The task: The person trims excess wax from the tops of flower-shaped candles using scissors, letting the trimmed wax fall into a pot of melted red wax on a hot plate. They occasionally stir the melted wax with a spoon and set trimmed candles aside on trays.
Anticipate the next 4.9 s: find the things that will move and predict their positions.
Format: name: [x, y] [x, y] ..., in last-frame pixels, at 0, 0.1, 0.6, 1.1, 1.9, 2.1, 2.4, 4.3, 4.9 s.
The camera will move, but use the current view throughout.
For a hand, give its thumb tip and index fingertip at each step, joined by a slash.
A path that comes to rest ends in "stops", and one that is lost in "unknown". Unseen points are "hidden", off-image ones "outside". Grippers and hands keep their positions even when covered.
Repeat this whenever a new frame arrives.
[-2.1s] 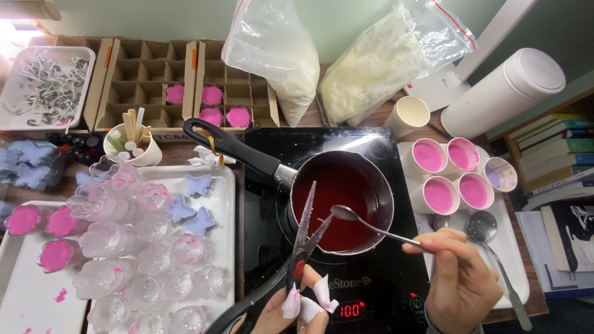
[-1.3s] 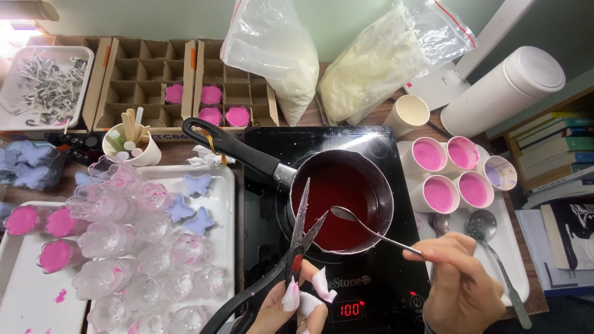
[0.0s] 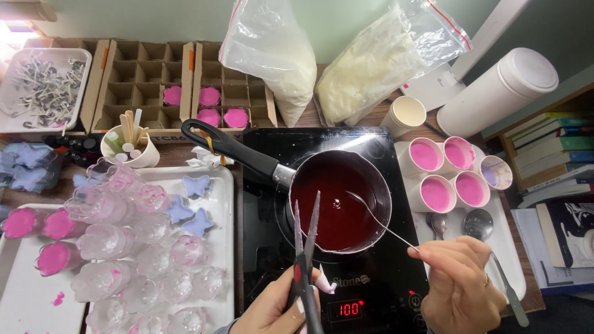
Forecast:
black-handled scissors with red pivot: [303, 272] [306, 276] [325, 287] [363, 300] [394, 299] [392, 301] [368, 304] [177, 224] [202, 213]
long thin metal spoon: [390, 231] [384, 232] [393, 222] [431, 228] [437, 239] [437, 241] [437, 241] hidden hidden
pink candle in clear flower-shaped holder: [57, 257] [57, 257] [57, 257] [57, 257] [57, 257] [57, 257] [57, 257] [40, 253] outside
crumpled white tissue with pink stains: [322, 283] [318, 289] [317, 306] [353, 323] [381, 317] [380, 318] hidden [7, 270] [37, 245]
left hand: [312, 291]/[327, 289] [314, 295]/[327, 283] [323, 300]/[325, 269] [357, 318]/[360, 292] [388, 314]/[380, 303] [381, 314]/[379, 300] [354, 323]/[359, 301] [67, 264]/[10, 246] [25, 266]/outside
right hand: [436, 254]/[427, 251] [418, 248]/[414, 244] [441, 245]/[432, 232] [501, 261]/[474, 249] [437, 267]/[437, 258] [443, 273]/[442, 262] [416, 306]/[400, 296] [203, 255]/[208, 264] [213, 257]/[216, 255]

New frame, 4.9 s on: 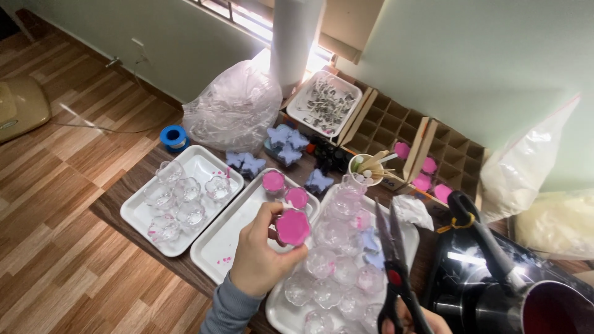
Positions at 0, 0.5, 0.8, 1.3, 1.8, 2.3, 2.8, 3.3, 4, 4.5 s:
black-handled scissors with red pivot: [395, 276] outside outside outside outside outside outside outside outside outside
pink candle in clear flower-shaped holder: [291, 227] [445, 295] [525, 321] outside outside outside outside outside outside outside
crumpled white tissue with pink stains: [321, 236] [428, 257] [526, 281] [588, 306] [573, 307] [571, 304] [558, 303] stops
left hand: [304, 244]/[285, 210] [459, 311]/[475, 268] [535, 329]/[572, 303] outside outside/[572, 332] [560, 332]/[566, 324] [541, 322]/[553, 322] [547, 323]/[559, 322] [546, 327]/[557, 323] [545, 331]/[553, 324]
right hand: [395, 325]/[385, 321] outside outside outside outside outside outside outside outside outside

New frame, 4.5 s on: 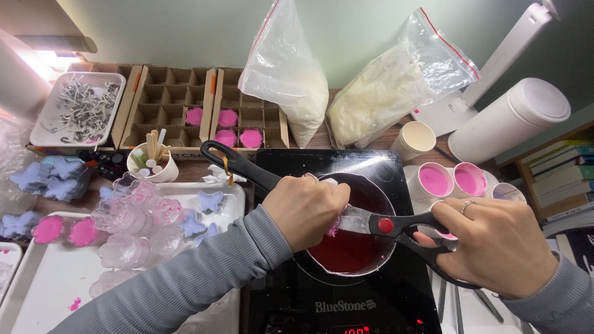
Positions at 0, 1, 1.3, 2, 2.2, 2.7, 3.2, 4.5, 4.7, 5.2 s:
black-handled scissors with red pivot: [386, 225] [394, 230] [394, 231] [399, 232] [398, 232] [403, 233] [423, 235] [427, 233] [428, 239] [423, 242]
pink candle in clear flower-shaped holder: [332, 224] [334, 216] [335, 217] [336, 210] [334, 209] [333, 206] [323, 194] [291, 190] [308, 202] [337, 212]
crumpled white tissue with pink stains: [329, 182] [334, 178] [336, 178] hidden hidden hidden hidden [271, 154] [288, 161] [324, 177]
left hand: [328, 211]/[326, 203] [338, 217]/[339, 197] [327, 216]/[335, 197] [332, 229]/[350, 197] [328, 228]/[343, 196] [324, 224]/[333, 194] [320, 212]/[316, 181] [289, 209]/[293, 162] [305, 215]/[312, 176] [332, 216]/[337, 192]
right hand: [422, 239]/[449, 228] [425, 271]/[479, 251] [428, 271]/[477, 250] [429, 270]/[452, 275] [438, 269]/[458, 274] [442, 268]/[459, 275] [458, 271]/[478, 282] [459, 280]/[512, 276] [458, 287]/[512, 277] [476, 280]/[496, 259]

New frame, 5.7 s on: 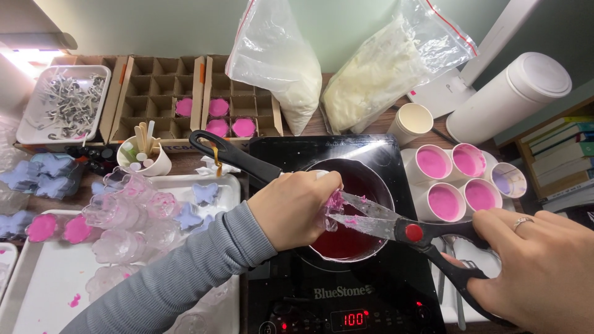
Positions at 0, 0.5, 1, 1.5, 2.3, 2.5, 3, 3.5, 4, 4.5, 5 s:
black-handled scissors with red pivot: [414, 232] [410, 229] [397, 226] [393, 224] [403, 222] [413, 222] [422, 217] [418, 210] [419, 207] [426, 210] [426, 218]
pink candle in clear flower-shaped holder: [331, 209] [334, 211] [335, 216] [334, 214] [323, 198] [319, 195] [305, 185] [304, 188] [304, 189] [308, 189] [326, 192]
crumpled white tissue with pink stains: [320, 173] [326, 177] [327, 181] [325, 178] [307, 165] [304, 163] [282, 156] [281, 158] [281, 159] [289, 155] [305, 157]
left hand: [317, 211]/[327, 192] [317, 213]/[326, 195] [325, 218]/[329, 203] [323, 216]/[329, 200] [336, 211]/[328, 178] [330, 207]/[327, 175] [308, 193]/[305, 163] [307, 195]/[306, 166] [308, 196]/[305, 167] [310, 194]/[312, 165] [334, 199]/[328, 164]
right hand: [455, 264]/[493, 252] [452, 252]/[490, 247] [441, 250]/[484, 237] [434, 246]/[476, 234] [442, 250]/[483, 238] [448, 252]/[491, 241] [463, 241]/[491, 226] [468, 234]/[492, 220] [472, 237]/[497, 224] [481, 238]/[508, 228] [471, 257]/[507, 242]

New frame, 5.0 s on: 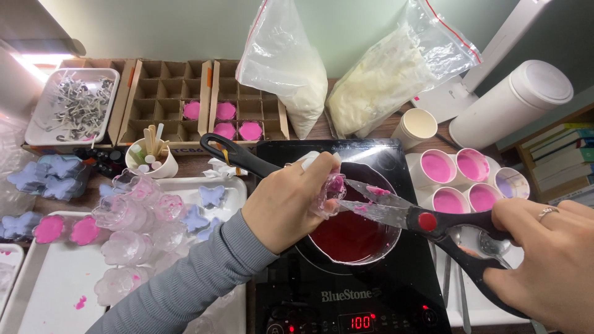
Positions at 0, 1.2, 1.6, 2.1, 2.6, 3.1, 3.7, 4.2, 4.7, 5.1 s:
black-handled scissors with red pivot: [427, 221] [412, 222] [407, 220] [394, 215] [394, 213] [394, 218] [408, 214] [406, 218] [398, 223] [387, 224]
pink candle in clear flower-shaped holder: [329, 194] [334, 206] [334, 208] [334, 200] [332, 194] [330, 198] [326, 193] [333, 206] [334, 212] [333, 200]
crumpled white tissue with pink stains: [309, 160] [323, 172] [323, 172] [319, 167] [316, 159] [314, 164] [307, 161] [320, 170] [322, 177] [313, 167]
left hand: [338, 201]/[332, 166] [325, 201]/[333, 183] [325, 200]/[334, 185] [327, 199]/[331, 177] [321, 195]/[327, 169] [323, 202]/[330, 175] [331, 196]/[331, 167] [333, 200]/[339, 174] [333, 209]/[337, 185] [330, 200]/[331, 174]
right hand: [471, 259]/[506, 243] [451, 251]/[499, 243] [464, 252]/[485, 228] [433, 243]/[468, 227] [439, 247]/[475, 237] [438, 254]/[480, 245] [455, 262]/[490, 244] [438, 274]/[490, 273] [432, 279]/[491, 265] [410, 281]/[475, 281]

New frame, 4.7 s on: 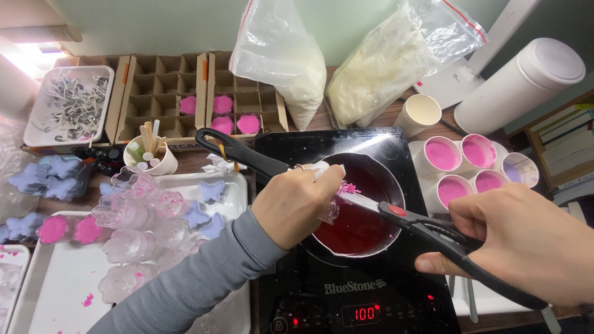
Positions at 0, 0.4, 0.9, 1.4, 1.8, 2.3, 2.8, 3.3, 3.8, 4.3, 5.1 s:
black-handled scissors with red pivot: [398, 213] [387, 215] [388, 211] [392, 207] [387, 205] [399, 193] [412, 201] [403, 201] [396, 202] [403, 209] [406, 215]
pink candle in clear flower-shaped holder: [331, 204] [331, 192] [327, 193] [326, 195] [325, 195] [330, 177] [326, 177] [327, 177] [335, 174] [329, 172] [318, 167]
crumpled white tissue with pink stains: [318, 168] [308, 158] [309, 156] [313, 157] [313, 151] [314, 143] [315, 142] [316, 141] [321, 134] [313, 133] [290, 134]
left hand: [331, 201]/[334, 176] [328, 192]/[328, 164] [322, 193]/[324, 166] [326, 198]/[329, 173] [326, 202]/[323, 181] [323, 179]/[322, 161] [308, 181]/[323, 136] [310, 172]/[321, 151] [322, 160]/[324, 152] [315, 158]/[320, 147] [315, 185]/[303, 134]
right hand: [433, 270]/[495, 254] [411, 272]/[478, 272] [423, 254]/[479, 246] [449, 251]/[483, 236] [444, 245]/[482, 235] [447, 228]/[479, 207] [460, 241]/[493, 225] [437, 236]/[481, 219] [420, 245]/[471, 235] [425, 250]/[475, 242] [435, 247]/[473, 234]

